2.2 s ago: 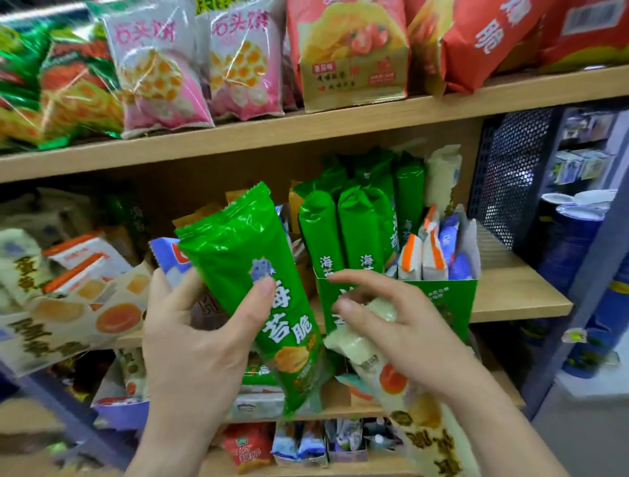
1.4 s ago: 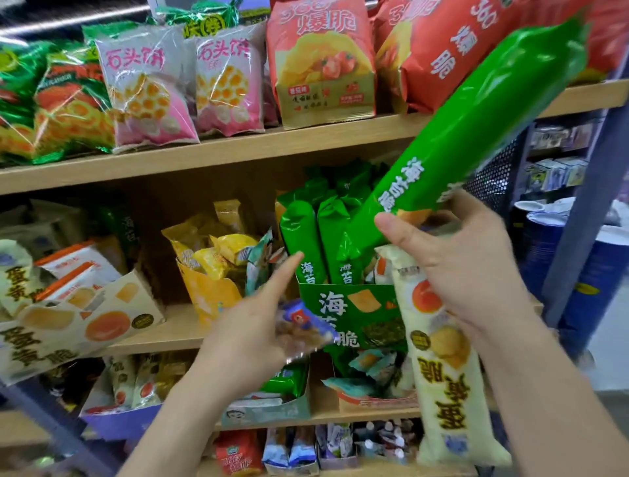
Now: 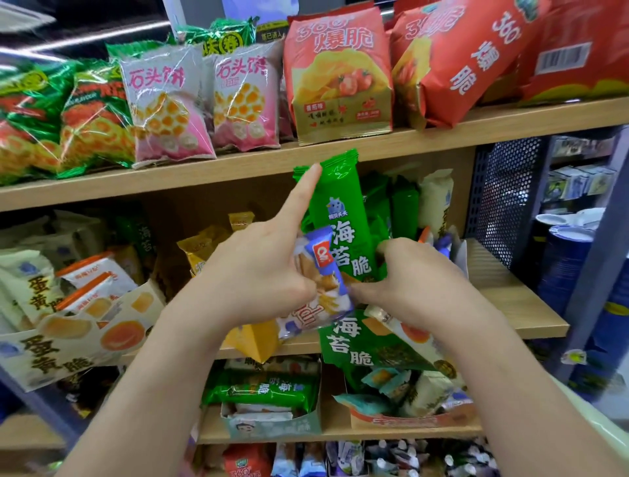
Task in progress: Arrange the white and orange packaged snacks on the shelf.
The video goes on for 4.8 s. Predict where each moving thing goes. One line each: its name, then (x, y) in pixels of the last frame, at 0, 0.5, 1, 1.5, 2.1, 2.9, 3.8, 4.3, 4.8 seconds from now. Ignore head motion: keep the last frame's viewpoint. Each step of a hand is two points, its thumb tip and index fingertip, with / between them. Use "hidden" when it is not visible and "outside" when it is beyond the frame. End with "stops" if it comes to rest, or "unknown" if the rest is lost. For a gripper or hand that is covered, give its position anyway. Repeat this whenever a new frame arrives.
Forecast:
long green seaweed crisp pack: (339, 216) (357, 254) (333, 235) stops
long cream egg-yolk crisp pack: (423, 344) (456, 380) (402, 435) (409, 431) (526, 425) (461, 423) (478, 406) (492, 400) (546, 423)
blue and white Morrondna wafer packet: (316, 283) (321, 318) (298, 330) (325, 326) (371, 377) (350, 317) (450, 269) (456, 268) (468, 267)
green seaweed crisp display box: (364, 342) (364, 342) (364, 342) (364, 342) (412, 319) (429, 325) stops
pair of white and orange cake packets: (396, 282) (396, 282) (396, 282) (396, 282) (396, 282) (396, 282) (375, 283) (354, 225) (432, 330)
left hand: (306, 286)/(324, 157) (306, 318)/(346, 210) (296, 323)/(282, 271) (251, 308)/(253, 294) (395, 365)/(404, 289) (342, 292)/(350, 290) (380, 278)/(355, 276) (312, 212)/(296, 217) (418, 270)/(400, 259)
right hand: (336, 285)/(372, 280) (374, 264)/(379, 265) (306, 361)/(302, 347) (335, 344)/(331, 330) (437, 331)/(432, 292) (414, 330)/(376, 304) (469, 293)/(448, 284) (481, 285)/(498, 250) (486, 351)/(418, 298)

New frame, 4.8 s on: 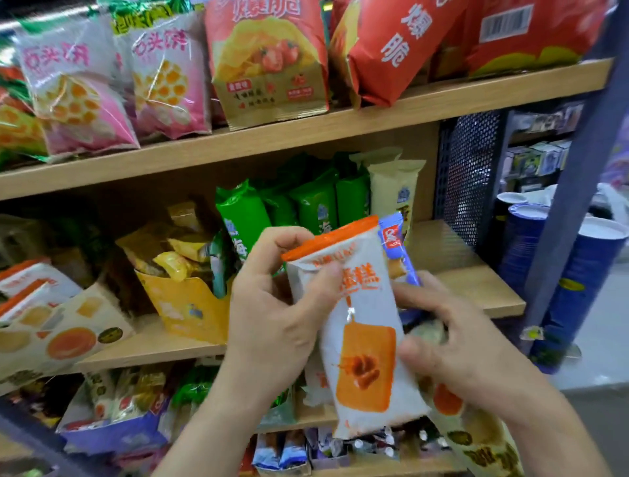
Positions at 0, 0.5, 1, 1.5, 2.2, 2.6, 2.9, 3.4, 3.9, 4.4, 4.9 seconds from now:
long cream egg-yolk crisp pack: (467, 423) (541, 436) (531, 418) (485, 418) hidden hidden hidden outside outside (573, 465) hidden
blue and white Morrondna wafer packet: (398, 258) (408, 264) (417, 258) (412, 246) (404, 228) (392, 245) (404, 260) (423, 283) (439, 302) (435, 281) (430, 261)
green seaweed crisp display box: (361, 321) (361, 321) (361, 321) (361, 321) (361, 321) (361, 321) (361, 321) (361, 321) (367, 323) (367, 298) (348, 285)
pair of white and orange cake packets: (356, 329) (477, 316) (479, 303) (429, 300) (418, 323) (412, 315) (453, 321) (523, 331) (456, 353) (558, 311) (425, 322)
single white and orange cake packet: (359, 258) (359, 258) (331, 219) (353, 301) (339, 340) (363, 356) (385, 362) (462, 360) (499, 347) (493, 336) (374, 334)
left hand: (347, 263)/(326, 253) (353, 214)/(368, 207) (325, 216)/(327, 193) (358, 277)/(335, 228) (406, 374)/(379, 301) (378, 325)/(399, 321) (427, 344)/(404, 305) (467, 337)/(462, 283) (366, 311)/(360, 290) (321, 294)/(311, 271) (395, 320)/(379, 286)
right hand: (404, 351)/(355, 292) (488, 366)/(436, 301) (487, 341)/(438, 294) (391, 326)/(393, 290) (366, 358)/(374, 298) (405, 320)/(364, 309) unknown

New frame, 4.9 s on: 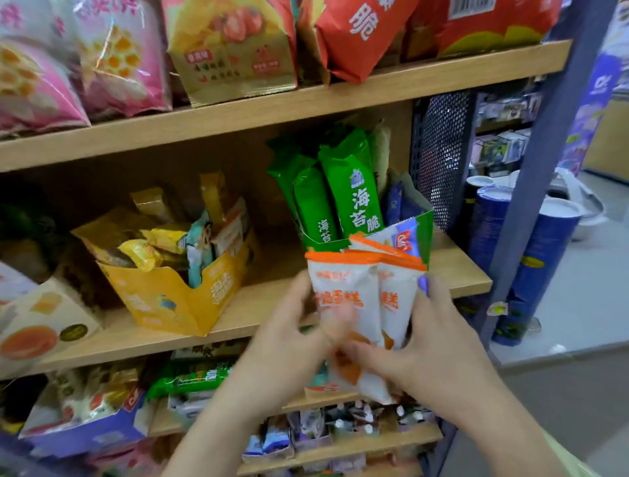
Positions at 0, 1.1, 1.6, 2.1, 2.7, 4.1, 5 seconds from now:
long cream egg-yolk crisp pack: hidden (347, 451) (395, 432) (365, 416) (297, 381) (122, 325) (103, 315)
blue and white Morrondna wafer packet: (403, 241) hidden (332, 308) (316, 300) (290, 246) (225, 278) (240, 292)
pair of white and orange cake packets: (398, 300) (297, 341) (284, 328) (243, 323) (244, 339) (164, 328) (155, 307)
single white and orange cake packet: (349, 315) (257, 371) (269, 284) (203, 328) (193, 424) (158, 436) (198, 392)
left hand: (369, 299)/(353, 267) (271, 382)/(285, 351) (274, 268)/(276, 275) (211, 337)/(238, 305) (200, 451)/(230, 383) outside/(192, 378) (207, 392)/(219, 325)
right hand: (348, 349)/(365, 288) (264, 402)/(273, 342) (349, 327)/(325, 332) (330, 319)/(341, 268) (299, 258)/(306, 253) (183, 365)/(204, 284) (155, 463)/(186, 326)

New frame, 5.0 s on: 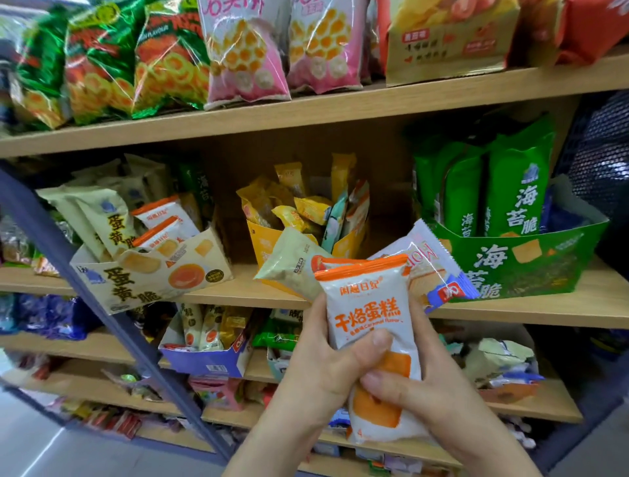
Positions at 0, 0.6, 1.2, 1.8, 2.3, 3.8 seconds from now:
long cream egg-yolk crisp pack: (293, 264) (148, 258) outside (50, 205) stops
blue and white Morrondna wafer packet: (432, 268) (240, 255) (147, 226) (133, 234) (79, 245) (133, 283)
pair of white and orange cake packets: (339, 266) (170, 312) (89, 294) (76, 291) (73, 285) (146, 227)
single white and orange cake packet: (374, 349) (200, 329) (116, 303) (101, 310) (59, 312) hidden
left hand: (406, 350)/(367, 296) (165, 305)/(192, 277) (17, 200)/outside (60, 219)/(45, 195) (55, 231)/(58, 219) (126, 268)/(150, 238)
right hand: (354, 397)/(364, 289) (144, 390)/(213, 294) (61, 349)/(136, 265) (62, 341)/(131, 259) (72, 344)/(48, 270) (149, 253)/(157, 214)

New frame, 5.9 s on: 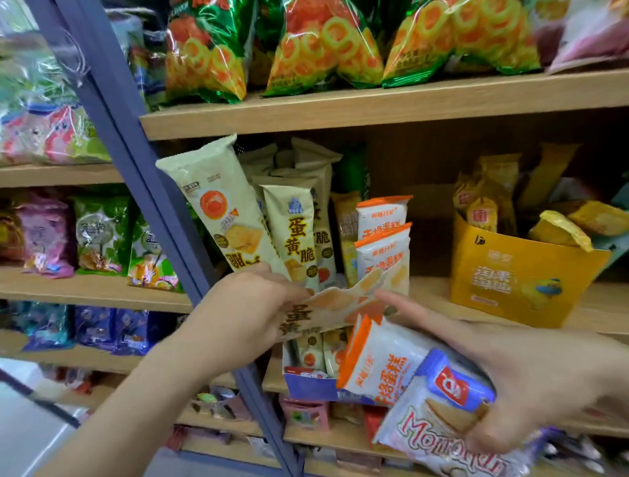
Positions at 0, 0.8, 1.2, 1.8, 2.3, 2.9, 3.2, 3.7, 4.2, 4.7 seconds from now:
long cream egg-yolk crisp pack: (226, 211) (226, 211) (226, 211) (226, 211) (230, 226) (260, 254) (240, 230) stops
blue and white Morrondna wafer packet: hidden hidden (407, 371) (395, 340) (395, 342) (395, 345) (397, 362) (417, 368) (524, 348) (557, 338)
pair of white and orange cake packets: hidden hidden (327, 335) (313, 302) (313, 305) (315, 311) (320, 324) (337, 320) (422, 343) (511, 465)
single white and orange cake packet: hidden hidden (344, 340) (330, 305) (331, 310) (331, 313) (336, 327) (358, 324) (464, 348) (497, 428)
blue and white Morrondna wafer packet: hidden (330, 257) (333, 269) hidden hidden hidden hidden (331, 256) (293, 215) (454, 310)
cream egg-yolk crisp display box: (329, 307) (305, 310) (290, 313) (269, 313) (265, 314) (270, 318) (282, 330) (295, 318) (377, 324) (377, 324)
left hand: (291, 303)/(310, 300) (314, 258)/(327, 252) (318, 266)/(343, 256) (315, 258)/(351, 221) (221, 199)/(196, 142) (260, 241)/(256, 188) (322, 279)/(330, 274) (295, 227)/(306, 234) (217, 174)/(231, 184) (413, 218)/(418, 229)

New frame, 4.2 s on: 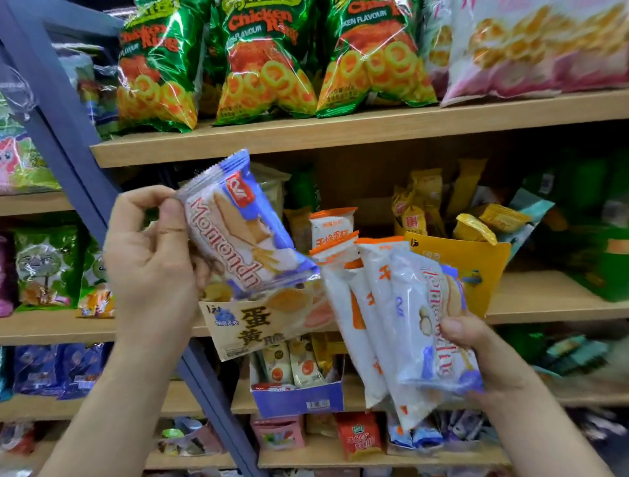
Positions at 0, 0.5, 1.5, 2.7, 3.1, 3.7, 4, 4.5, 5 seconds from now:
blue and white Morrondna wafer packet: (434, 323) (461, 312) (440, 326) (290, 289) (266, 322) (263, 297) (263, 289) (267, 273) (397, 257)
pair of white and orange cake packets: (359, 329) (438, 424) (442, 431) (516, 291) (346, 173) (277, 232) (286, 246) (292, 249) (294, 243)
single white and orange cake packet: (391, 329) (425, 395) (435, 405) (467, 308) (297, 173) (247, 249) (250, 249) (272, 259) (256, 272)
blue and white Morrondna wafer packet: (241, 228) (383, 299) (386, 333) (273, 346) (248, 358) (251, 324) (253, 315) (253, 306) (409, 299)
left hand: (168, 196)/(181, 204) (344, 225)/(348, 233) (402, 325)/(393, 317) (316, 361)/(300, 314) (273, 382)/(272, 331) (268, 346)/(264, 296) (270, 337)/(269, 290) (276, 341)/(273, 276) (340, 290)/(322, 264)
right hand: (461, 355)/(394, 303) (407, 337)/(408, 286) (460, 303)/(404, 309) (468, 313)/(446, 268) (283, 204)/(308, 153) (256, 281)/(261, 186) (271, 234)/(287, 227) (345, 225)/(359, 172) (391, 298)/(443, 216)

